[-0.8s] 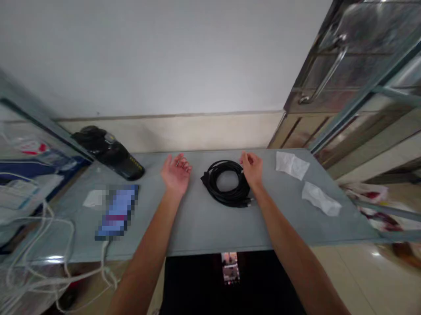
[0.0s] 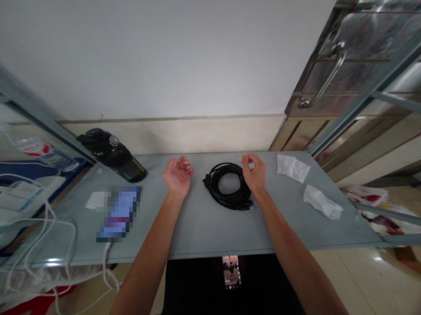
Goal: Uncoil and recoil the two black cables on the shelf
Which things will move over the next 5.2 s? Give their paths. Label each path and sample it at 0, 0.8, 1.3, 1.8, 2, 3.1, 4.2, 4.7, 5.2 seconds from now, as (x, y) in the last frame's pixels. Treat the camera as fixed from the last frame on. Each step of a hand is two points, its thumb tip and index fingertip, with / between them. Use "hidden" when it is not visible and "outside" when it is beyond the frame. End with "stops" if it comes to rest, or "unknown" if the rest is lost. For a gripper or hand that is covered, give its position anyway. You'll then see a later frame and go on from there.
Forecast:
black cable: hidden hidden hidden hidden hidden (257, 168) (263, 76) (225, 106) (205, 122)
coiled black cable bundle: (228, 186) (237, 178) (247, 174) (250, 173) (250, 174) (247, 180) stops
left hand: (174, 156)/(182, 158) (172, 157)/(180, 159) (174, 156)/(182, 159) (177, 157)/(184, 160) (177, 157)/(184, 160) (176, 156)/(184, 159) (213, 171)/(221, 171) (233, 186)/(230, 167) (237, 185)/(242, 183)
right hand: (245, 154)/(243, 166) (233, 200)/(242, 193) (240, 192)/(250, 188) (242, 191)/(251, 186) (242, 191)/(251, 187) (264, 164)/(262, 173) unknown

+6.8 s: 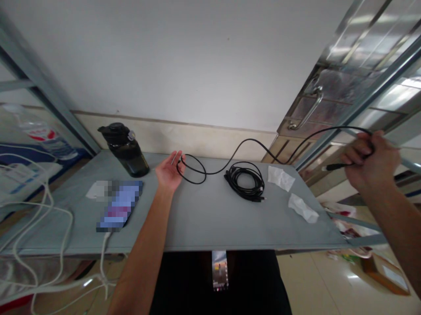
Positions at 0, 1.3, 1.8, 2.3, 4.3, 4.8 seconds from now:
black cable: (253, 142) (202, 168) (204, 171) (207, 175) (204, 183) (204, 183)
left hand: (172, 157)/(175, 152) (195, 159)/(191, 159) (198, 165)/(188, 158) (200, 170)/(196, 160) (179, 156)/(180, 161) (182, 157)/(182, 162)
right hand: (382, 124)/(362, 139) (199, 184)/(197, 182) (201, 183)/(201, 184) (199, 189)/(209, 190) (228, 267)/(220, 258) (228, 263)/(222, 258)

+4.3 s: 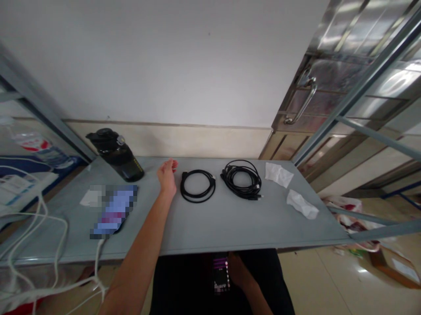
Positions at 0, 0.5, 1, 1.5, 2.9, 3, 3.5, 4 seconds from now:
black cable: (241, 175) (241, 175) (241, 175) (241, 175) (243, 173) (243, 173) (254, 166) (302, 197)
left hand: (171, 158)/(174, 164) (175, 159)/(176, 164) (179, 160)/(179, 164) (182, 159)/(183, 165) (249, 200)/(250, 189) (246, 199)/(249, 189) (262, 177)/(266, 175) (297, 202)/(317, 202)
right hand: (228, 268)/(220, 259) (228, 264)/(222, 259) (236, 261)/(232, 262) (229, 274)/(226, 268) (228, 254)/(226, 253) (229, 253)/(227, 253) (240, 259)/(245, 270) (300, 259)/(296, 259)

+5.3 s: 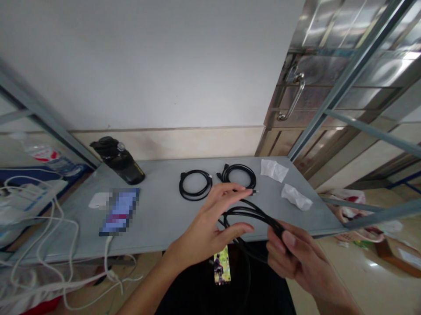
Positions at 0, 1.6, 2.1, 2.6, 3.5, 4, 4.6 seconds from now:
black cable: (253, 219) (222, 198) (214, 219) (218, 220) (217, 226) (213, 190) (199, 177)
left hand: (249, 229)/(253, 197) (116, 219)/(112, 240) unknown
right hand: (285, 230)/(282, 254) (293, 206)/(291, 220) (330, 198)/(333, 208) (325, 195)/(317, 200) (221, 219)/(219, 237) (201, 218)/(202, 215) (187, 199)/(198, 195)

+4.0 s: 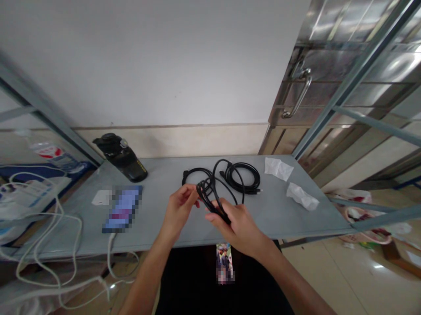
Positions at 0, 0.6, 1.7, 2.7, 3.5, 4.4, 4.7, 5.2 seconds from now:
black cable: (217, 188) (202, 175) (196, 170) (200, 177) (201, 175) (199, 173) stops
left hand: (201, 189)/(201, 195) (185, 162)/(193, 167) (190, 171)/(184, 168) (191, 179)/(185, 166) (193, 176)/(189, 165) (209, 191)/(204, 186) stops
right hand: (206, 216)/(207, 213) (191, 197)/(201, 194) (209, 184)/(203, 183) (214, 198)/(210, 188) (232, 278)/(229, 257) (235, 262)/(230, 259) (241, 255)/(244, 267) (230, 186)/(234, 176)

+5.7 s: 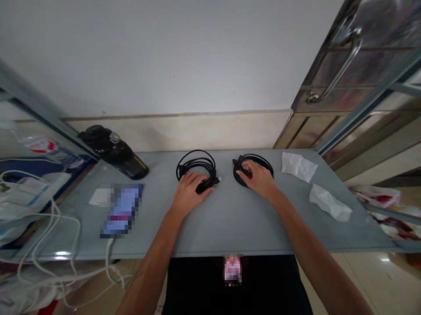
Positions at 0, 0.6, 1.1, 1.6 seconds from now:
black cable: (253, 167) (267, 159) (287, 139) (242, 162)
coiled black cable bundle: (252, 171) (251, 173) (255, 174) (243, 176)
left hand: (213, 187)/(209, 179) (254, 177)/(256, 165) (251, 176)/(253, 169) (227, 155)/(223, 148)
right hand: (237, 172)/(241, 167) (266, 158)/(267, 155) (325, 143)/(325, 143) (253, 147)/(257, 145)

